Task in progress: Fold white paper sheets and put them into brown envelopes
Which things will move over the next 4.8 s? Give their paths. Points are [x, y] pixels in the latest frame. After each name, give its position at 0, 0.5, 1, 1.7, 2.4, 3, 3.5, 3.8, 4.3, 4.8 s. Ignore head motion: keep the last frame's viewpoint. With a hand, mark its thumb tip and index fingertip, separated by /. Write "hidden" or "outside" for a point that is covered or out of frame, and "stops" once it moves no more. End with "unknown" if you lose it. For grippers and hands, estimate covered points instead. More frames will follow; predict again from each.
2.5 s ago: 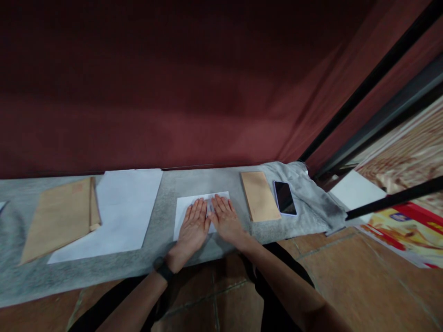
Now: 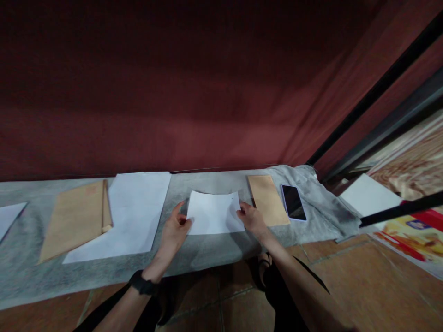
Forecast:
left hand: [190, 218]/[182, 203] [194, 221]/[195, 208] [210, 217]/[211, 203] [196, 218]/[188, 204] [205, 235]/[201, 217] [215, 219]/[212, 204] [210, 215]/[212, 201] [208, 214]/[205, 200] [200, 216]/[193, 203] [198, 217]/[192, 203]
right hand: [240, 212]/[237, 212] [241, 212]/[241, 203] [214, 215]/[215, 203] [228, 212]/[235, 198] [223, 239]/[230, 217] [226, 214]/[227, 202] [214, 212]/[215, 200] [216, 210]/[220, 198] [225, 211]/[231, 197] [228, 213]/[236, 198]

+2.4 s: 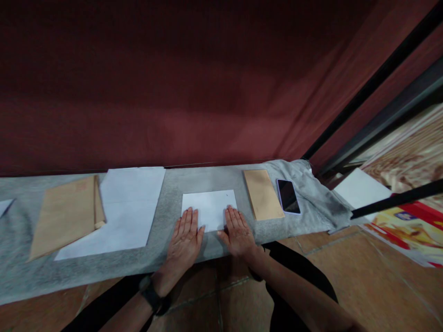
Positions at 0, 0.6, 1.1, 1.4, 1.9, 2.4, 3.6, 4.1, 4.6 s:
left hand: [201, 230]/[196, 212] [210, 214]/[207, 198] [205, 209]/[207, 196] [203, 209]/[200, 195] [196, 211]/[188, 198] [194, 212]/[187, 198] [208, 227]/[206, 210] [189, 230]/[184, 213] [209, 234]/[211, 217]
right hand: [218, 233]/[226, 211] [221, 208]/[222, 196] [210, 206]/[211, 195] [212, 205]/[216, 193] [220, 205]/[227, 192] [223, 208]/[231, 193] [224, 221]/[226, 206] [234, 221]/[238, 206] [213, 226]/[214, 210]

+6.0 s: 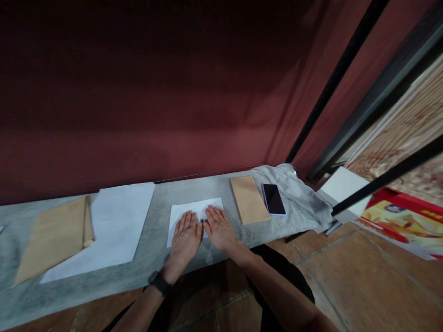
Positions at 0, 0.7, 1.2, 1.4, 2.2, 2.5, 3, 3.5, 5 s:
left hand: [198, 226]/[194, 215] [199, 217]/[189, 206] [188, 218]/[178, 208] [194, 230]/[190, 214] [187, 245]/[178, 228] [191, 238]/[186, 221] [196, 223]/[198, 209] [196, 218]/[196, 206] [181, 219]/[179, 218]
right hand: [205, 223]/[206, 211] [204, 214]/[208, 202] [211, 214]/[218, 200] [204, 227]/[205, 210] [214, 244]/[220, 222] [212, 232]/[217, 214] [198, 220]/[198, 209] [199, 215]/[202, 204] [217, 211]/[218, 199]

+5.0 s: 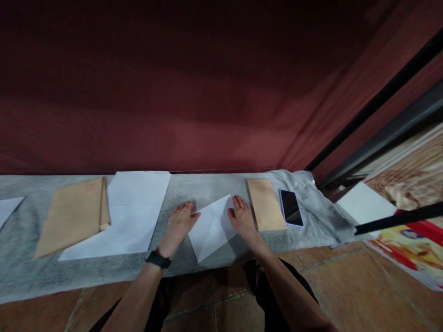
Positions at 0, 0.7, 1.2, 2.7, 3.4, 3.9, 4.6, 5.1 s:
folded white paper sheet: [213, 227] [219, 230] [206, 226] [204, 220] stops
left hand: [195, 214]/[193, 212] [201, 224]/[197, 228] [196, 211]/[197, 214] [210, 231]/[210, 213] [207, 233]/[203, 216] [191, 229]/[183, 214] [198, 240]/[193, 221] [207, 224]/[206, 207]
right hand: [232, 210]/[233, 199] [228, 210]/[228, 198] [226, 208]/[227, 197] [214, 235]/[215, 217] [224, 231]/[226, 214] [231, 227]/[232, 211] [217, 246]/[223, 223] [219, 223]/[221, 208]

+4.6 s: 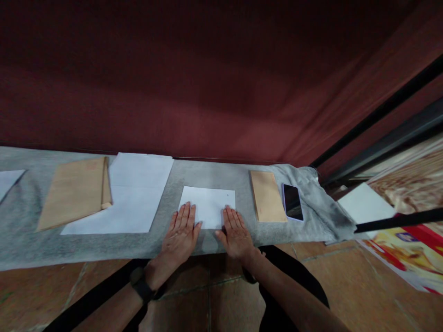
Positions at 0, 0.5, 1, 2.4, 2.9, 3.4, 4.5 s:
folded white paper sheet: [206, 207] [206, 208] [206, 208] [212, 199] [223, 187] [207, 201] [206, 202]
left hand: [199, 225]/[194, 208] [208, 211]/[207, 195] [206, 203]/[204, 190] [199, 189]/[193, 180] [212, 200]/[210, 191] [189, 201]/[182, 179] [200, 208]/[196, 193]
right hand: [217, 232]/[224, 212] [220, 211]/[223, 197] [213, 204]/[216, 191] [199, 219]/[204, 196] [244, 187]/[239, 181] [233, 205]/[235, 194] [217, 211]/[222, 196]

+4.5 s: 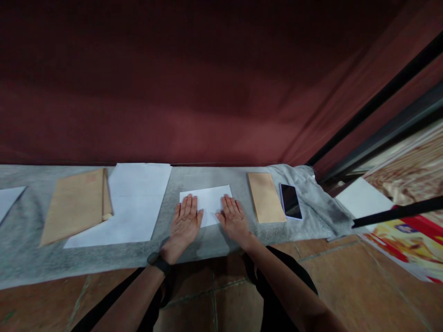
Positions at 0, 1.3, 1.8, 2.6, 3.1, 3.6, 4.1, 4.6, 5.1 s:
folded white paper sheet: [206, 207] [209, 211] [211, 212] [208, 212] [209, 211] [208, 207] [215, 194] stops
left hand: [200, 213]/[196, 198] [190, 195]/[195, 192] [195, 203]/[202, 205] [195, 214]/[191, 217] [192, 213]/[190, 216] [194, 206]/[191, 198] [200, 195]/[202, 191] [214, 201]/[216, 189] [211, 203]/[210, 190]
right hand: [218, 215]/[222, 199] [225, 229]/[218, 230] [227, 212]/[227, 199] [226, 209]/[229, 192] [209, 227]/[210, 210] [224, 218]/[212, 210] [228, 207]/[219, 197] [220, 205]/[218, 195] [217, 204]/[219, 192]

